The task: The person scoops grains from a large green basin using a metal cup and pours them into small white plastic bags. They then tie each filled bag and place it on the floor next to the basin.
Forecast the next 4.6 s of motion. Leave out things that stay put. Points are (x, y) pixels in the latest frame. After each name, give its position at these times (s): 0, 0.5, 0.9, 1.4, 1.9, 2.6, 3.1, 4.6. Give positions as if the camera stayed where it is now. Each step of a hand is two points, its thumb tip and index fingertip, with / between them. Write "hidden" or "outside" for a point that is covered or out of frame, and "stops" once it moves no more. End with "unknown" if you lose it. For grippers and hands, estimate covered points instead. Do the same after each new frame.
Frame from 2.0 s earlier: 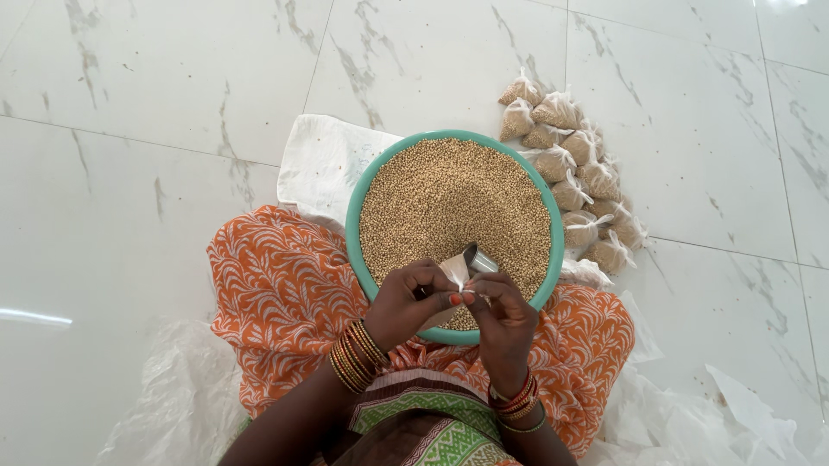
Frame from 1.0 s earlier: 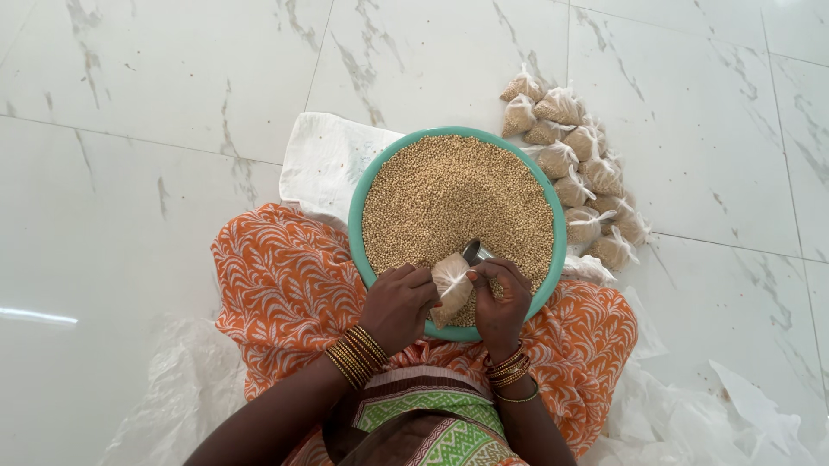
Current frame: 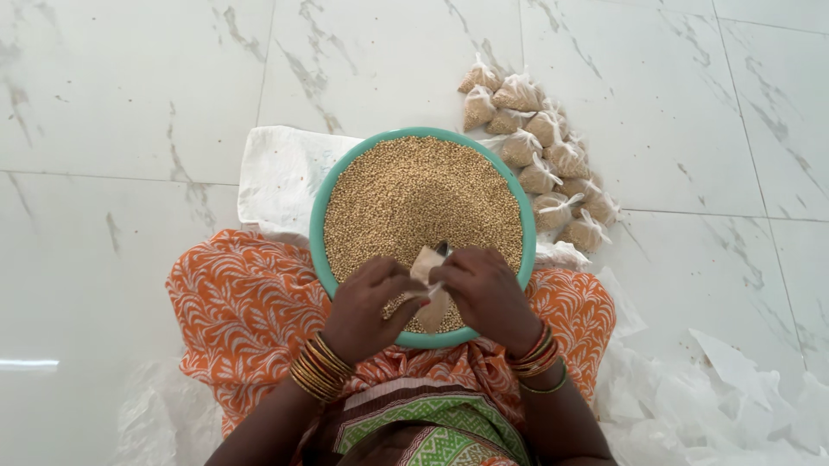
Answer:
small knotted plastic bag of grain: (430, 286) (547, 199) (550, 166) (494, 134) stops
small white plastic bag: hidden hidden hidden hidden hidden hidden (632, 324) (456, 301)
left hand: (421, 300)/(416, 287) (412, 222)/(384, 175) (433, 249)/(421, 194) (433, 242)/(428, 194) (437, 239)/(432, 192) (444, 260)/(446, 211) (436, 266)/(439, 229) (417, 306)/(428, 306)
right hand: (445, 284)/(437, 281) (568, 202)/(569, 189) (575, 163)/(576, 155) (510, 128)/(508, 122) (512, 142)/(516, 125) (596, 367)/(608, 352) (647, 321)/(654, 323) (493, 293)/(497, 285)

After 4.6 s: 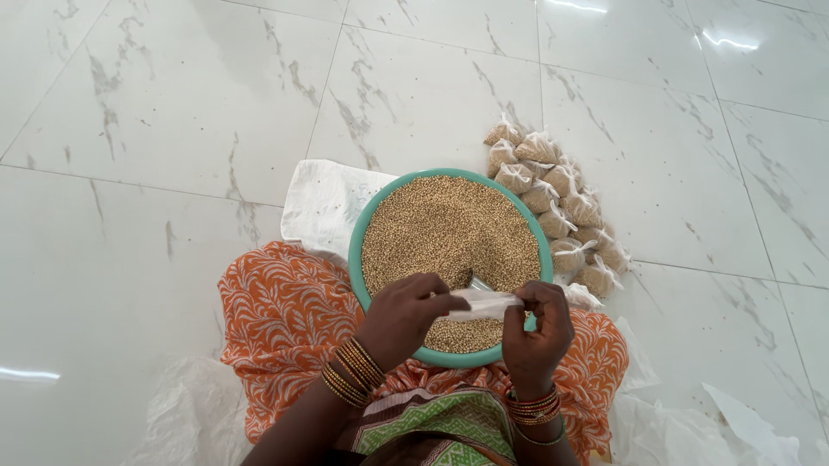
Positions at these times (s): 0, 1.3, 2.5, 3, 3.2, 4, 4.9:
small white plastic bag: (483, 304) (395, 238) stops
small steel cup: (477, 283) (468, 292) (465, 237) (465, 248) stops
left hand: (447, 307)/(457, 307) (361, 257)/(354, 228) (368, 258)/(360, 231) stops
right hand: (518, 300)/(522, 292) (459, 299)/(466, 274) (449, 254)/(474, 251) (475, 280)/(507, 237) (486, 268)/(498, 237) (463, 274)/(498, 231) (438, 276)/(470, 232)

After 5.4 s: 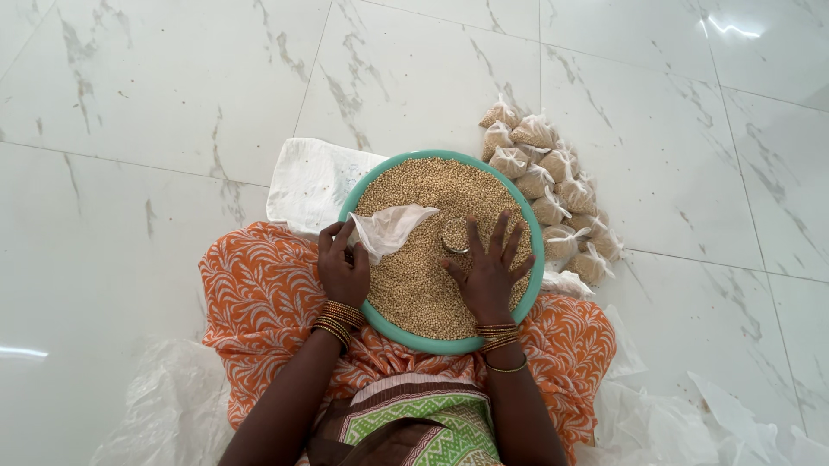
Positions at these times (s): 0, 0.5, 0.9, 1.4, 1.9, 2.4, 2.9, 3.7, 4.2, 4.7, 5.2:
small white plastic bag: (389, 229) (389, 229) (387, 228) (386, 230) (386, 229) (396, 234) (418, 248) (461, 275) (462, 282) (439, 268) (440, 268)
small steel cup: (456, 237) (456, 237) (456, 237) (456, 237) (456, 237) (461, 238) (502, 242) (505, 280) (507, 288) (490, 272) (486, 264)
left hand: (357, 244)/(351, 219) (357, 244)/(352, 220) (356, 244)/(351, 220) (357, 244)/(351, 220) (357, 243)/(352, 219) (356, 244)/(359, 223) (383, 237)/(391, 222) (434, 276)/(459, 241) (436, 280)/(459, 246) (412, 271)/(433, 230) (411, 276)/(428, 234)
right hand: (439, 263)/(470, 219) (436, 267)/(461, 220) (420, 278)/(440, 228) (426, 272)/(444, 226) (431, 262)/(461, 217) (441, 252)/(472, 219) (482, 253)/(513, 224) (485, 302)/(522, 269) (487, 306)/(518, 272) (470, 291)/(496, 252) (468, 283)/(487, 244)

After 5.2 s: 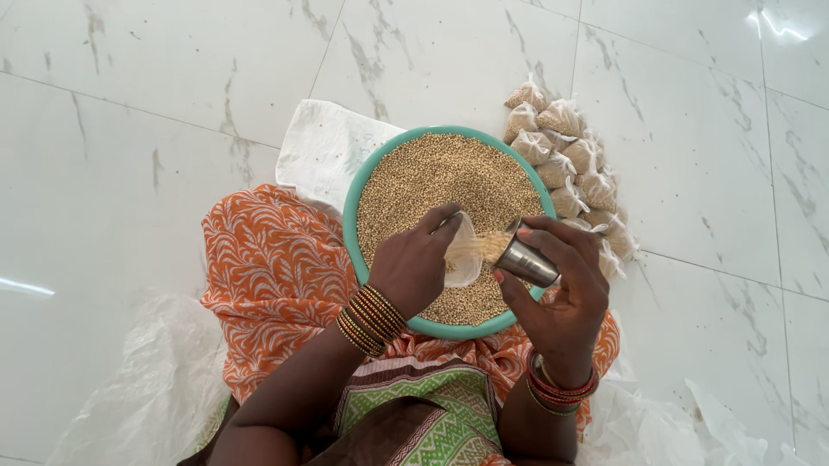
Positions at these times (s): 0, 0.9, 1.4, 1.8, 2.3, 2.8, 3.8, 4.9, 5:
small white plastic bag: (460, 252) (451, 256) (422, 224) (408, 231) (407, 232) (404, 227) (390, 223) stops
small steel cup: (526, 256) (485, 247) (491, 267) (474, 221) (473, 202) (478, 222) stops
left hand: (432, 258)/(455, 217) (428, 255)/(451, 213) (396, 234)/(412, 182) (381, 238)/(396, 187) (392, 238)/(399, 194) (391, 227)/(379, 192) (339, 192)/(346, 187) stops
right hand: (497, 273)/(525, 235) (474, 259)/(483, 221) (484, 256)/(498, 254) (462, 213)/(477, 209) (467, 218)/(479, 214) (463, 242)/(502, 203) (447, 261)/(469, 212) (463, 272)/(485, 227) (459, 270)/(480, 225)

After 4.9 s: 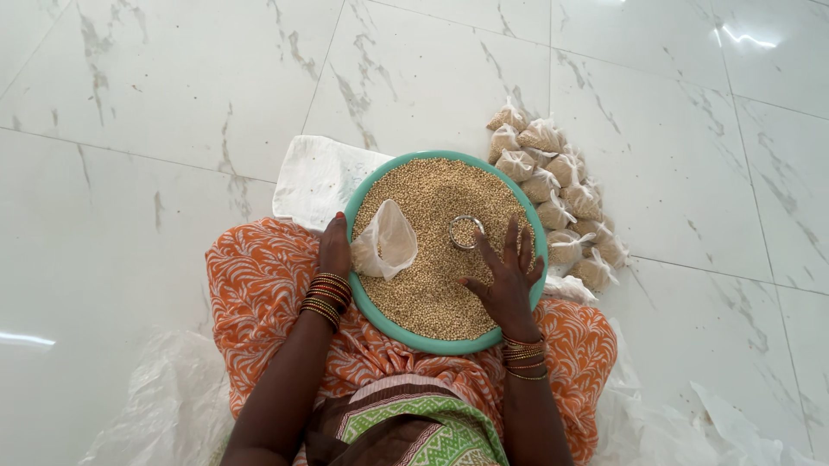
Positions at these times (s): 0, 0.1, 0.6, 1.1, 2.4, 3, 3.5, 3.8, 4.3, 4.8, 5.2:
small white plastic bag: (385, 241) (385, 241) (385, 241) (385, 241) (414, 231) (420, 246) (416, 250) stops
small steel cup: (466, 233) (466, 233) (466, 233) (465, 234) (491, 242) (455, 243) (450, 248) (447, 245) (439, 247) (428, 246) (415, 246)
left hand: (337, 214)/(343, 212) (338, 214)/(343, 213) (338, 213)/(343, 213) (339, 213)/(345, 211) (394, 234)/(404, 201) (408, 265)/(416, 217) (408, 278)/(409, 220) (404, 279)/(406, 221) stops
right hand: (456, 281)/(474, 236) (453, 278)/(470, 235) (438, 270)/(454, 226) (451, 249)/(474, 215) (484, 259)/(508, 233) (451, 266)/(474, 228) (445, 272)/(466, 230) (442, 269)/(463, 226) (437, 269)/(453, 227) (431, 268)/(440, 228) (424, 263)/(424, 228)

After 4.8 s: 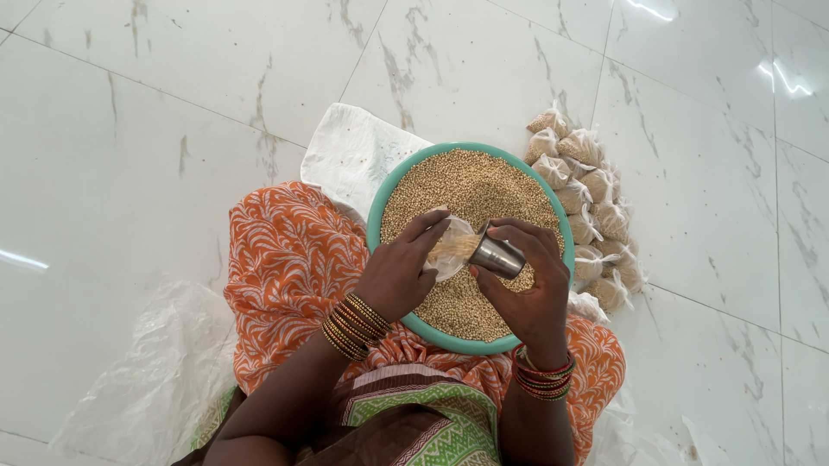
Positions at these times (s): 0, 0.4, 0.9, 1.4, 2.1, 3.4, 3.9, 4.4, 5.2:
small white plastic bag: (448, 249) (447, 249) (464, 232) (471, 237) (473, 255) (457, 306) (474, 300) (468, 285) (447, 281)
small steel cup: (496, 254) (482, 251) (510, 248) (532, 246) stops
left hand: (428, 273)/(445, 217) (428, 274)/(447, 217) (444, 232)/(470, 212) (444, 213)/(459, 213) (472, 230)/(471, 225) (474, 281)/(458, 285) (480, 283)/(477, 277) (472, 271)/(467, 270) (459, 267)/(465, 256)
right hand: (473, 271)/(492, 233) (465, 264)/(474, 229) (509, 254)/(509, 217) (503, 246)/(508, 240) (524, 240)/(527, 236) (491, 276)/(491, 274) (495, 272)/(495, 271) (483, 271)/(488, 261) (473, 273)/(478, 263)

